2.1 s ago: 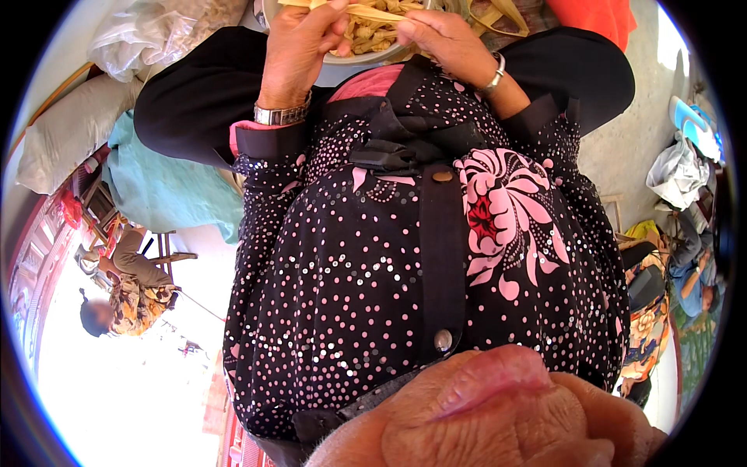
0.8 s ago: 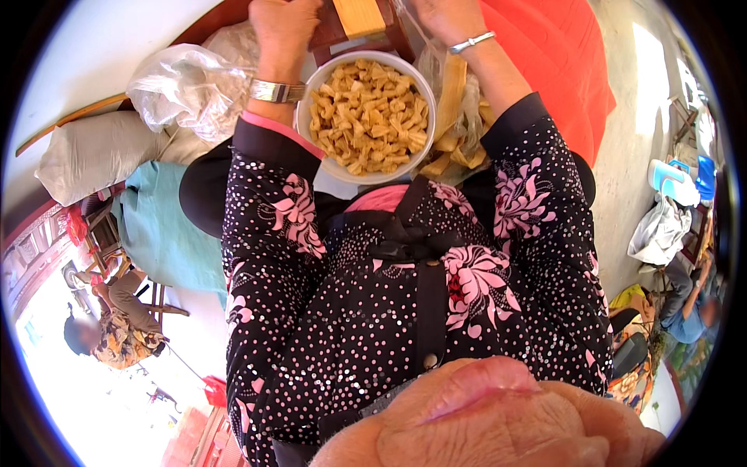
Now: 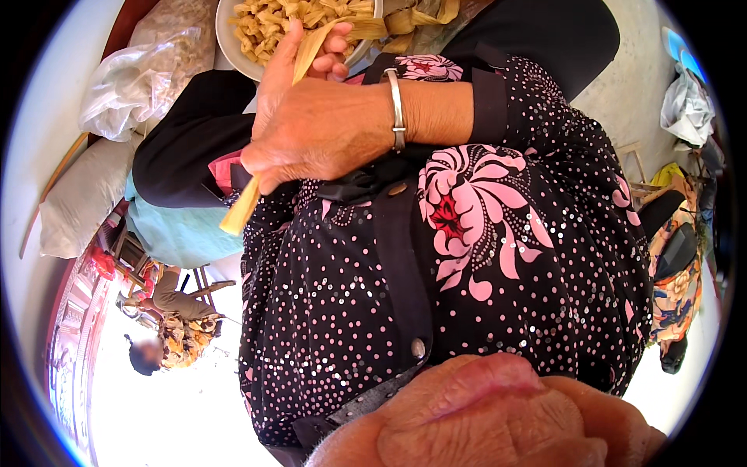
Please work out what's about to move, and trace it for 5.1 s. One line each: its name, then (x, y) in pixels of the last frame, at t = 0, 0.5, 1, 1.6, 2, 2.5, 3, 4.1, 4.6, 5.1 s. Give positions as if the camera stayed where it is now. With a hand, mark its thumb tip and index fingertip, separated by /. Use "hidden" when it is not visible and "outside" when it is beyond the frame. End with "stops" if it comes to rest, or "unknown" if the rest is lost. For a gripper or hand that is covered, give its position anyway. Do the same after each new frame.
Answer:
long yellow tofu skin strip: (308, 49) (303, 37) (252, 95) (246, 63) (337, 11) (340, 25) (361, 40) (335, 23) (330, 34) (279, 3)
left hand: (291, 23)/(343, 25) (238, 40)/(261, 39) (203, 62)/(220, 60) outside (311, 14)/outside outside (271, 0)/outside (271, 7)/(299, 3) (296, 15)/(311, 14) (209, 22)/(223, 15)
right hand: (267, 201)/(266, 177) (258, 216)/(255, 195) (174, 14)/(212, 7) (270, 2)/outside outside outside outside (359, 22)/(371, 35) (324, 44)/(335, 45) outside/(351, 9)

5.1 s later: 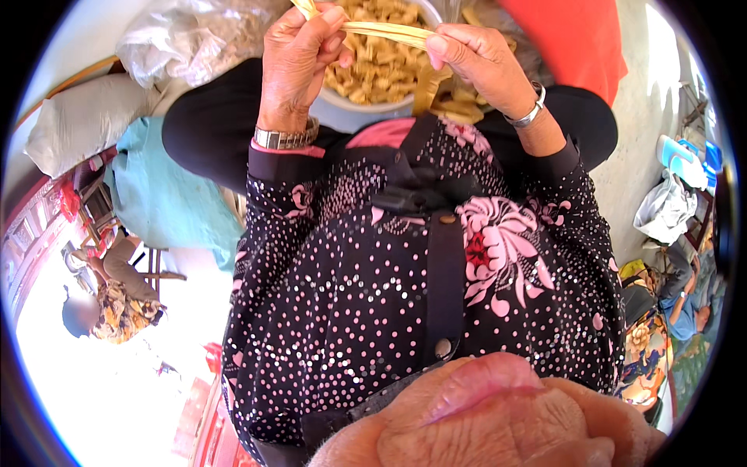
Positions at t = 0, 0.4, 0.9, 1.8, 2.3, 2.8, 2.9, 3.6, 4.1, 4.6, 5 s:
long yellow tofu skin strip: (388, 32) outside (454, 19) (448, 13) (457, 7) (342, 15) (393, 37) (350, 73) (377, 74) (417, 106) (412, 90)
left hand: (319, 12)/(331, 14) outside outside outside outside (365, 39)/(381, 51) (368, 52)/(389, 60) (285, 47)/(314, 33) (299, 24)/(339, 43) (405, 51)/(403, 101) (406, 56)/(393, 106)
right hand: (427, 38)/(437, 65) outside outside outside outside (358, 31)/(365, 31) (341, 85)/(348, 72) (370, 90)/(369, 117) (399, 74)/(389, 103) (445, 51)/(420, 64) (426, 56)/(405, 54)

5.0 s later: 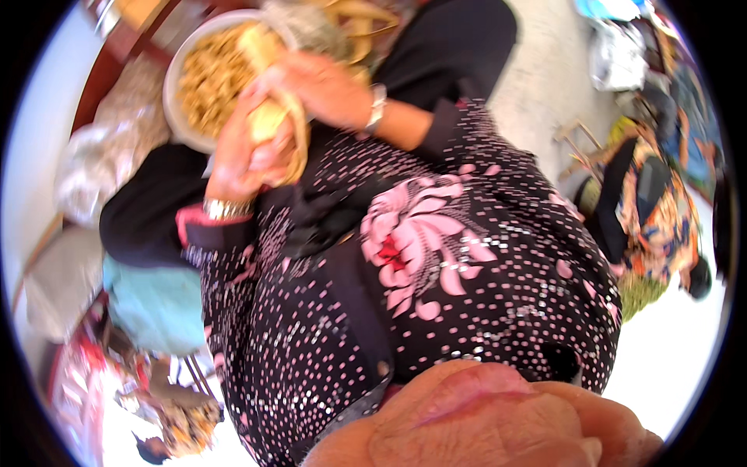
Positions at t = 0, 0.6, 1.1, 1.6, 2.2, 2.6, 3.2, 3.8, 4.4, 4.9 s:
long yellow tofu skin strip: (280, 111) (270, 93) (254, 103) (264, 101) (270, 110) (313, 88) (301, 69) (285, 80) (246, 74) (240, 67)
left hand: (258, 84)/(271, 138) (267, 96)/(260, 95) (236, 89)/(238, 76) (270, 93)/(257, 52) (226, 83)/(268, 74) (267, 55)/(327, 52) (209, 76)/(257, 61) (253, 77)/(262, 77) (200, 82)/(208, 79) (210, 65)/(213, 65)
right hand: (268, 75)/(257, 83) (267, 81)/(277, 91) (252, 96)/(258, 96) (265, 77)/(268, 96) (278, 64)/(271, 80) (323, 34)/(306, 51) (338, 48)/(334, 62) (296, 88)/(296, 85) (273, 66)/(300, 78) (264, 63)/(282, 76)

